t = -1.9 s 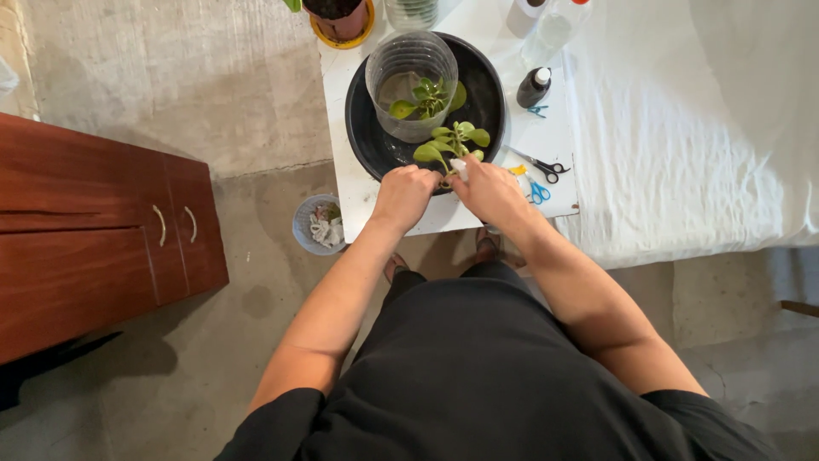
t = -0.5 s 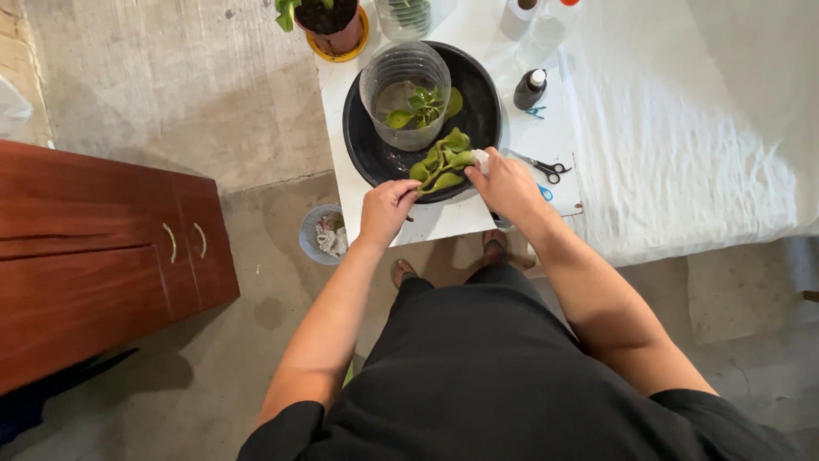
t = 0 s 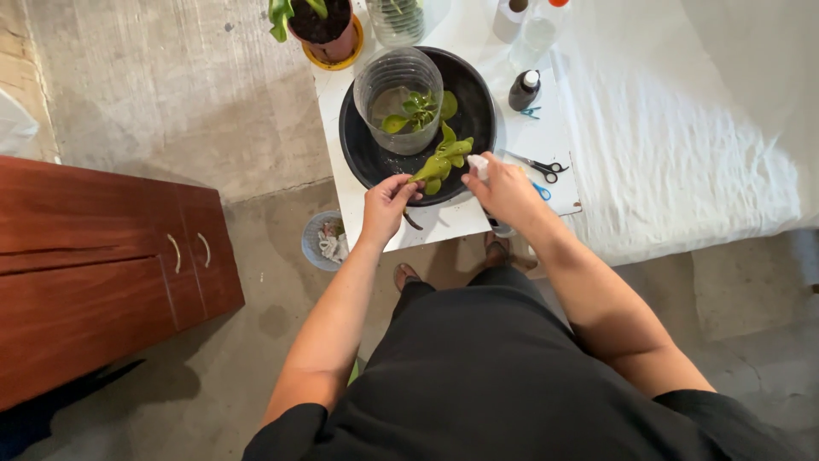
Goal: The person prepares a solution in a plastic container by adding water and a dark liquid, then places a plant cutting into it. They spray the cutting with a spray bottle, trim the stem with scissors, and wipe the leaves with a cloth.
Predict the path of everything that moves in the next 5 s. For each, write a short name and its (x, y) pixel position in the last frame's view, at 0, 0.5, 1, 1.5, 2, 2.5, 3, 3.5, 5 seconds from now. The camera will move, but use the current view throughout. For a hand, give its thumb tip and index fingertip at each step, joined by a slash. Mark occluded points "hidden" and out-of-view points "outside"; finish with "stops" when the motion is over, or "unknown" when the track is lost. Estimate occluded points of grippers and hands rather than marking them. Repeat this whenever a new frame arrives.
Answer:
leafy green plant cutting: (440, 163) (445, 147) (443, 139) (445, 137) (453, 137) (453, 138) (442, 154) (429, 158) (426, 169)
small spray bottle with white nozzle: (481, 169) (474, 177) (487, 166) (465, 180) (457, 171) (443, 184) (453, 182) (459, 182) (482, 168)
left hand: (413, 184)/(417, 179) (418, 165)/(425, 167) (417, 156)/(424, 158) (418, 154)/(425, 156) (426, 155)/(434, 154) (427, 160)/(436, 155) (426, 172)/(431, 170) (418, 181)/(419, 176) (396, 187)/(398, 179)
right hand: (468, 177)/(479, 173) (460, 186)/(473, 182) (470, 171)/(488, 168) (451, 188)/(467, 182) (443, 180)/(459, 171) (434, 199)/(443, 184) (442, 195)/(452, 179) (449, 191)/(462, 185) (469, 177)/(479, 174)

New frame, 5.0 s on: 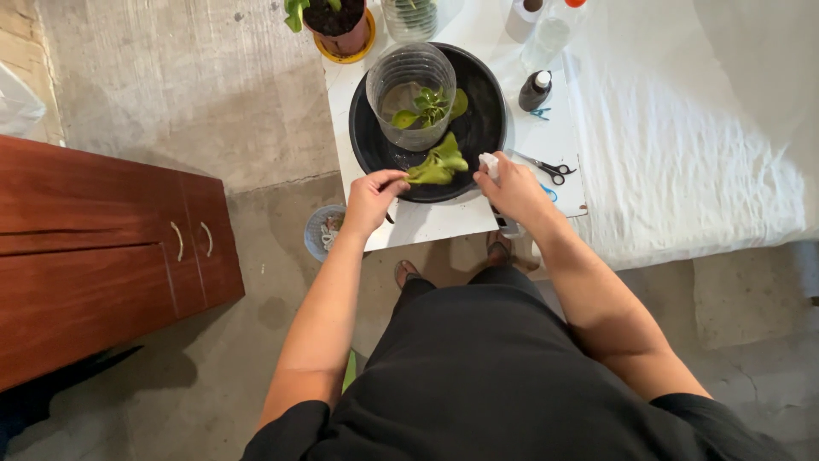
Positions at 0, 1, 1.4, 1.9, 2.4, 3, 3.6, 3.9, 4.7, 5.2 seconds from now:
leafy green plant cutting: (435, 166) (421, 156) (422, 157) (421, 159) (425, 161) (426, 161) (422, 126) (422, 118) (427, 108) (437, 105)
small spray bottle with white nozzle: (491, 168) (476, 177) (466, 178) (459, 172) (476, 159) (470, 164) (473, 168) (463, 174) (447, 172) (440, 181)
left hand: (404, 183)/(407, 175) (384, 169)/(393, 168) (386, 171)/(396, 170) (388, 174)/(398, 174) (389, 175)/(398, 176) (392, 176)/(402, 177) (395, 161)/(407, 165) (397, 153)/(409, 157) (400, 142)/(411, 142) (407, 136)/(417, 135)
right hand: (478, 176)/(488, 173) (460, 184)/(475, 179) (451, 185)/(467, 182) (443, 184)/(458, 173) (460, 166)/(478, 162) (455, 173)/(474, 168) (455, 178)/(471, 165) (448, 182)/(465, 177) (435, 184)/(449, 171) (433, 192)/(445, 182)

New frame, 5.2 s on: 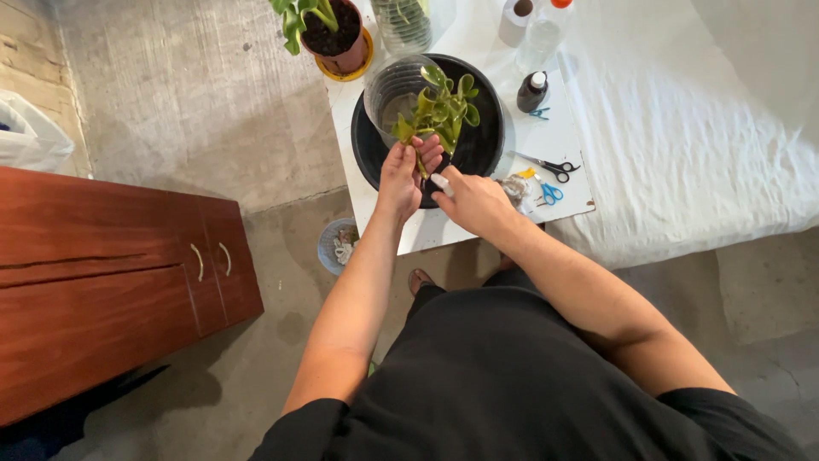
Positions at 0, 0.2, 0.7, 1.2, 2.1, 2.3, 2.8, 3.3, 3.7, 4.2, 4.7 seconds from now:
leafy green plant cutting: (436, 113) (439, 107) (438, 108) (384, 145) (378, 153) (384, 148) (396, 150) (403, 162) (406, 161) (408, 157) (399, 152)
small spray bottle with white nozzle: (444, 186) (442, 180) (467, 186) (459, 188) (465, 178) (471, 180) (525, 164) (537, 127) stops
left hand: (409, 144)/(419, 143) (408, 139)/(416, 136) (418, 148)/(420, 138) (432, 168)/(427, 163) (419, 166)/(418, 162) (423, 166)/(423, 162) (439, 174)/(437, 172) (445, 183)/(441, 178) (452, 183)/(448, 179) (451, 181)/(448, 175) (442, 176)/(438, 171)
right hand: (438, 197)/(449, 186) (438, 192)/(446, 183) (457, 198)/(461, 176) (450, 198)/(456, 181) (456, 189)/(467, 175) (462, 188)/(475, 178) (515, 160)/(517, 151) (531, 123)/(539, 107) (527, 127)/(537, 108) (556, 195)/(562, 193) (564, 200)/(567, 197)

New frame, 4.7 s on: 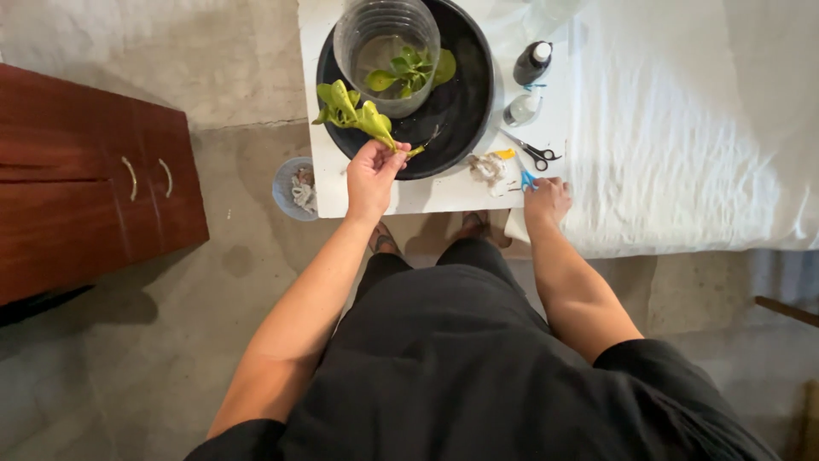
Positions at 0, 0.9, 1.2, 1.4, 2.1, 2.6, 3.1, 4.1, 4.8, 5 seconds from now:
leafy green plant cutting: (358, 115) (342, 115) (340, 116) (335, 114) (340, 112) (337, 110) (336, 108) (339, 106) stops
blue-handled scissors: (526, 177) (522, 182) (442, 190) (421, 191) (405, 187) (401, 189) (402, 192) (404, 193) (410, 192) (411, 192)
left hand: (403, 152)/(401, 145) (384, 144)/(380, 138) (380, 141)/(378, 135) (373, 139)/(371, 132) (371, 138)/(371, 129) (368, 140)/(369, 132) (367, 140)/(367, 132) (373, 145)/(373, 137) stops
right hand: (530, 189)/(533, 186) (517, 187)/(517, 178) (444, 207)/(443, 195) (426, 208)/(423, 197) (411, 200)/(406, 190) (406, 202)/(404, 194) (404, 205)/(409, 206) (409, 202)/(410, 213) (412, 203)/(418, 210) (413, 204)/(418, 210)

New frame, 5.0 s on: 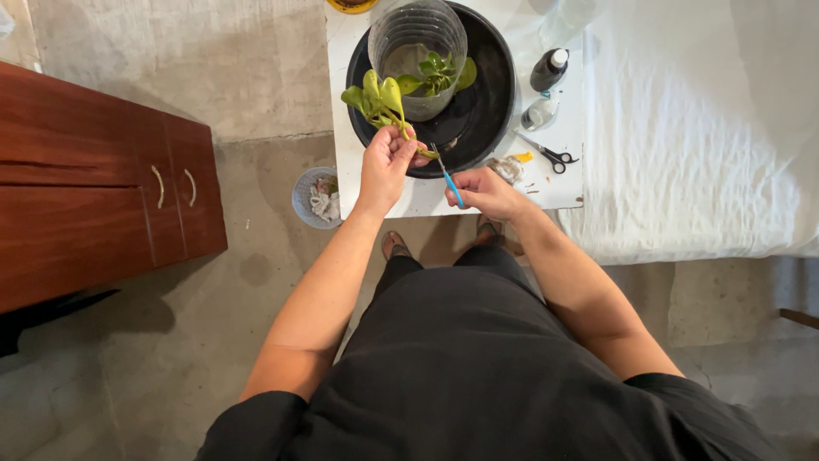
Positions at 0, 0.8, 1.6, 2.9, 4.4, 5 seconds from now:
leafy green plant cutting: (380, 102) (374, 107) (364, 90) (398, 84) stops
blue-handled scissors: (448, 179) (458, 167) (459, 162) (486, 188) hidden hidden
left hand: (411, 140)/(410, 132) (396, 142)/(397, 134) (389, 141)/(389, 135) (422, 137)/(423, 134) (420, 143)/(416, 134) (418, 136)/(417, 131)
right hand: (445, 197)/(449, 203) (451, 185)/(452, 186) (459, 181)/(468, 172) (496, 195)/(497, 195) (446, 148)/(447, 145) (464, 149)/(478, 141)

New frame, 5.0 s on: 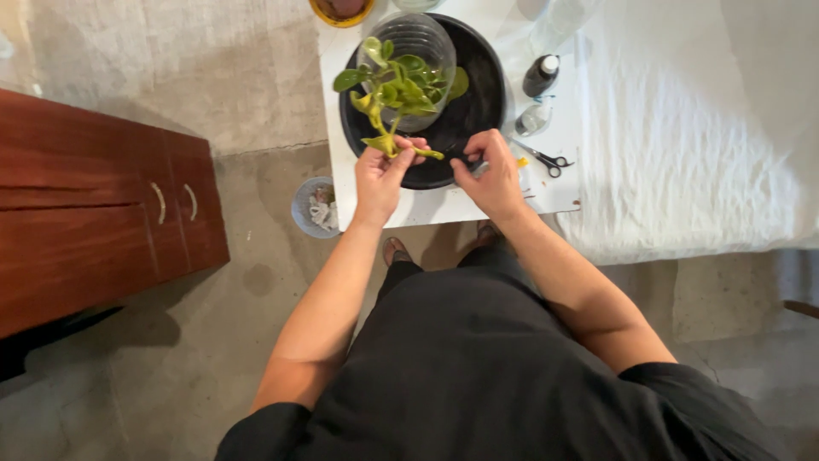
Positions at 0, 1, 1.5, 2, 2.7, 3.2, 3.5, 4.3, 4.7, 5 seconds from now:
leafy green plant cutting: (385, 100) (382, 83) (381, 82) (384, 87) (390, 89) (388, 87) (390, 87) (414, 104) (453, 134) (441, 118)
small spray bottle with white nozzle: (532, 119) (555, 123) (455, 161) (447, 164) (446, 167) (447, 174) (440, 180) (464, 174) (468, 178) (531, 160)
left hand: (409, 149)/(408, 144) (397, 133)/(398, 128) (396, 131)/(395, 126) (398, 137)/(399, 133) (400, 138)/(401, 136) (401, 138)/(403, 138) (404, 138)/(406, 139) (420, 152)/(421, 152) (421, 161)/(426, 157) (416, 162)/(420, 156)
right hand: (456, 159)/(469, 151) (556, 108)/(556, 90) (443, 171)/(450, 159) (438, 174)/(448, 166) (438, 174)/(451, 169) (438, 184)/(442, 162) (436, 189)/(425, 147) (451, 182)/(450, 161) (455, 182)/(459, 165) (519, 155)/(516, 134)

